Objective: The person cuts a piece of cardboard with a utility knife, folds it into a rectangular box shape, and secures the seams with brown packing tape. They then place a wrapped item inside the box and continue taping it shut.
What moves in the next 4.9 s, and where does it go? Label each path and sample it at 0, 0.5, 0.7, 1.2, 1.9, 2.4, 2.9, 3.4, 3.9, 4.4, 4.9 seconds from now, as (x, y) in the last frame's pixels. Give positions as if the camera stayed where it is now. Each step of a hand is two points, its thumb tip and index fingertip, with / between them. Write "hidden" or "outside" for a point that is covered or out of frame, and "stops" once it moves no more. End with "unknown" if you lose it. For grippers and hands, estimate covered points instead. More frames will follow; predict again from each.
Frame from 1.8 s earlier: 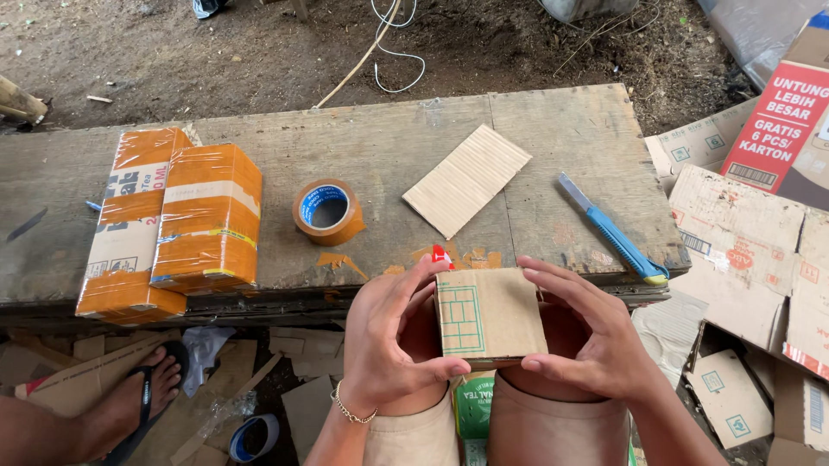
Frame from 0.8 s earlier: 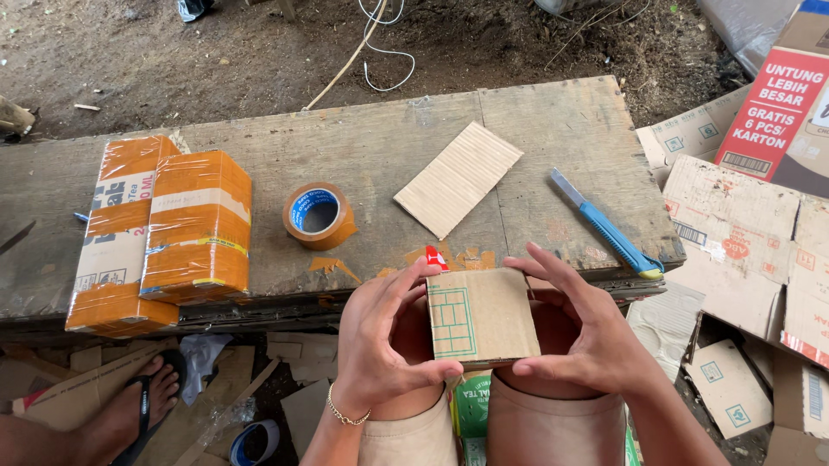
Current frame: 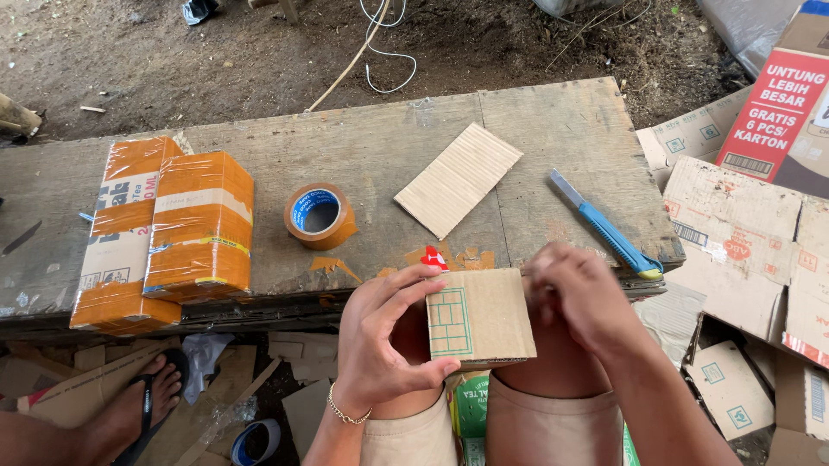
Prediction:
tall brown cardboard box with green print: (479, 318) (479, 317) (479, 316) (479, 319) (487, 345) stops
roll of brown packing tape: (319, 215) (319, 215) (319, 215) (319, 215) (320, 224) (337, 211) (558, 234) (604, 309) (561, 354) (545, 351) (517, 358)
left hand: (456, 364)/(436, 288) (454, 357)/(427, 266) (451, 359)/(424, 262) (456, 381)/(419, 272) (336, 252)/(330, 204) (359, 247)/(308, 176) (677, 420)/(469, 202) (609, 397)/(568, 309) (449, 330)/(458, 320) (407, 373)/(423, 375) (361, 374)/(365, 381)
right hand: (552, 260)/(550, 272) (508, 347)/(516, 256) (488, 360)/(498, 265) (491, 379)/(502, 273) (564, 374)/(545, 250) (585, 357)/(583, 263) (540, 354)/(625, 283) (646, 413)/(727, 358) outside (639, 383)/(601, 376) (487, 355)/(519, 385)

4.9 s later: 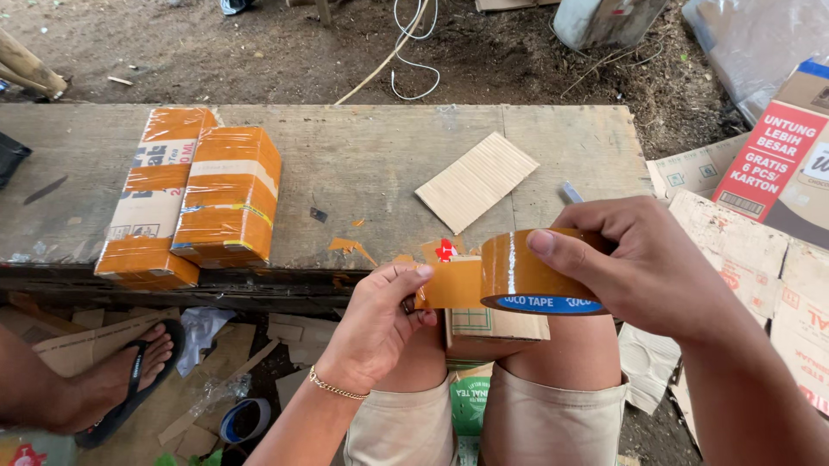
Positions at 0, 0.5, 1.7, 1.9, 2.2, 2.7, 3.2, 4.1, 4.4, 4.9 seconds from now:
tall brown cardboard box with green print: (495, 326) (495, 326) (495, 326) (495, 326) (493, 314) (470, 285) (497, 289) (489, 236) (464, 211) (497, 214)
roll of brown packing tape: (547, 272) (491, 259) (494, 253) (497, 248) (499, 240) (483, 218) (543, 219) (521, 161) (482, 138) (524, 160)
left hand: (424, 270)/(423, 280) (421, 267)/(409, 274) (427, 272)/(423, 285) (427, 268)/(419, 279) (430, 270)/(415, 271) (401, 256)/(406, 196) (506, 338)/(414, 234) (473, 263)/(472, 164) (453, 238)/(450, 144) (498, 249)/(493, 136)
right hand: (538, 237)/(557, 270) (488, 215)/(499, 251) (491, 215)/(500, 246) (492, 213)/(507, 247) (502, 207)/(511, 233) (493, 197)/(503, 226) (525, 199)/(540, 231) (503, 165)/(518, 201) (474, 155)/(488, 186) (516, 171)/(519, 198)

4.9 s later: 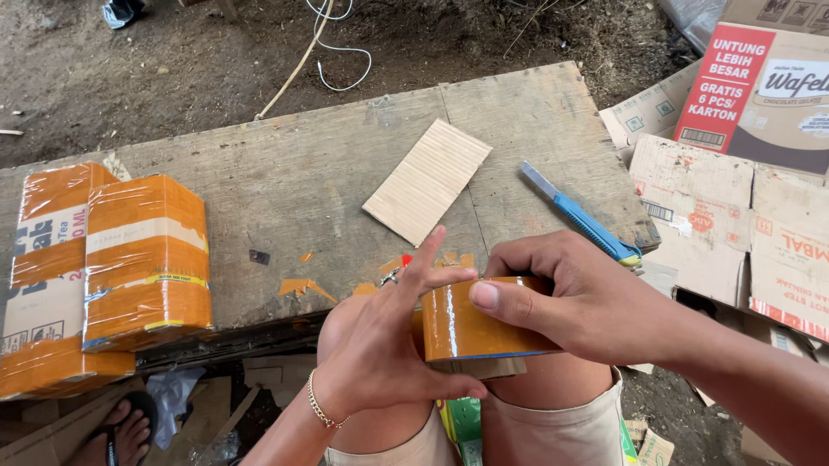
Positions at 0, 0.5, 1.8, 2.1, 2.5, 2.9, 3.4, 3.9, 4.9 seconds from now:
tall brown cardboard box with green print: (469, 347) (457, 293) (475, 279) (487, 279) (501, 273) (491, 255) (493, 226) (502, 211) (594, 332)
roll of brown packing tape: (495, 318) (554, 269) (575, 268) (579, 269) (595, 260) (582, 255) (583, 252) (559, 245) (650, 319)
left hand: (481, 402)/(438, 225) (461, 351)/(439, 226) (478, 354)/(466, 189) (519, 341)/(504, 193) (525, 337)/(522, 186) (517, 313)/(503, 187) (513, 269)/(489, 188) (505, 214)/(502, 192) (621, 392)/(591, 264)
right hand: (484, 291)/(496, 316) (510, 260)/(561, 277) (538, 255)/(569, 272) (542, 259)/(573, 276) (553, 249)/(578, 267) (552, 250)/(582, 259) (559, 253)/(592, 263) (549, 243)/(573, 252) (617, 310)/(650, 321)

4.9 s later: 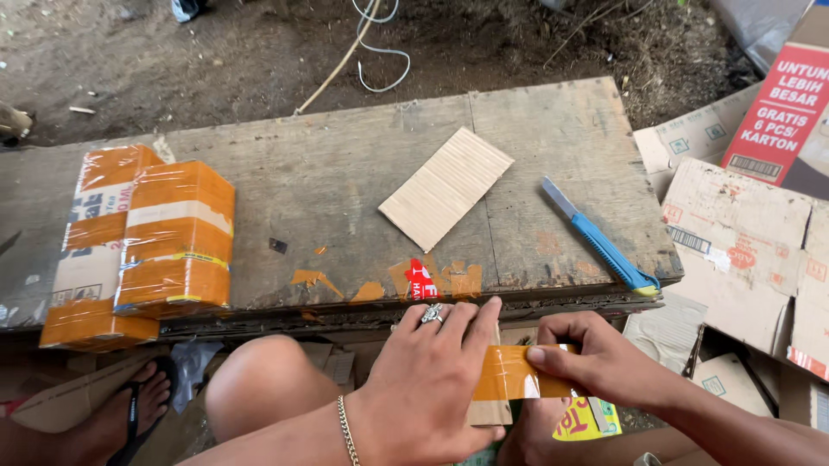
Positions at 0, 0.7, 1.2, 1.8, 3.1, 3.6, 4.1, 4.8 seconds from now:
blue utility knife: (598, 239) (598, 239) (598, 239) (598, 239) (598, 239) (598, 239) (725, 434) hidden

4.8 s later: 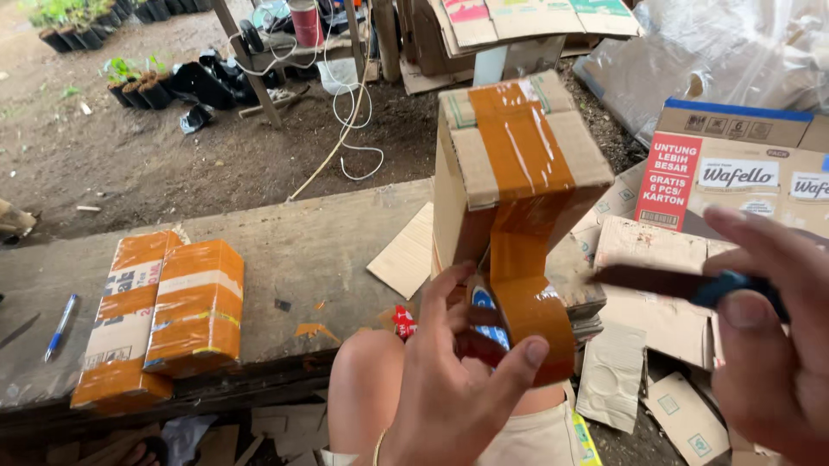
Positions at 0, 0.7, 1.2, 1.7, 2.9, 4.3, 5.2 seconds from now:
tall brown cardboard box with green print: (505, 201) (505, 201) (505, 201) (505, 201) (493, 158) (441, 378) (356, 340)
roll of brown packing tape: (521, 330) (543, 328) (518, 288) (524, 282) (486, 363) outside outside
blue utility knife: (712, 290) (685, 282) (659, 252) (506, 271) stops
left hand: (530, 342)/(467, 271) (539, 307)/(520, 278) (518, 258)/(514, 232) (521, 255)/(517, 229) (492, 361)/(499, 339) outside outside
right hand: (728, 291)/(724, 249) (680, 295)/(631, 254) (621, 238)/(634, 213) (607, 169)/(631, 132) (501, 181)/(538, 75) (472, 432)/(447, 325) outside

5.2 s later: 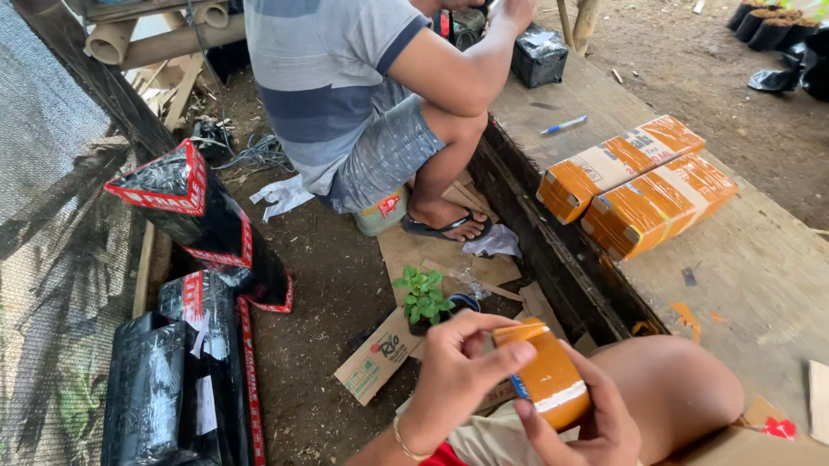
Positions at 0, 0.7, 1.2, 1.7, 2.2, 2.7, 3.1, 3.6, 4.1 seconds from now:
roll of brown packing tape: (541, 375) outside outside outside outside outside outside outside outside
left hand: (524, 349)/(517, 328) outside outside (742, 465)/(742, 460) (795, 381)/(778, 399) (765, 349)/(748, 357) (752, 332)/(735, 334) (755, 336)/(716, 340) (702, 386)/(705, 353)
right hand: (521, 403)/(564, 347) outside outside outside outside outside outside outside outside

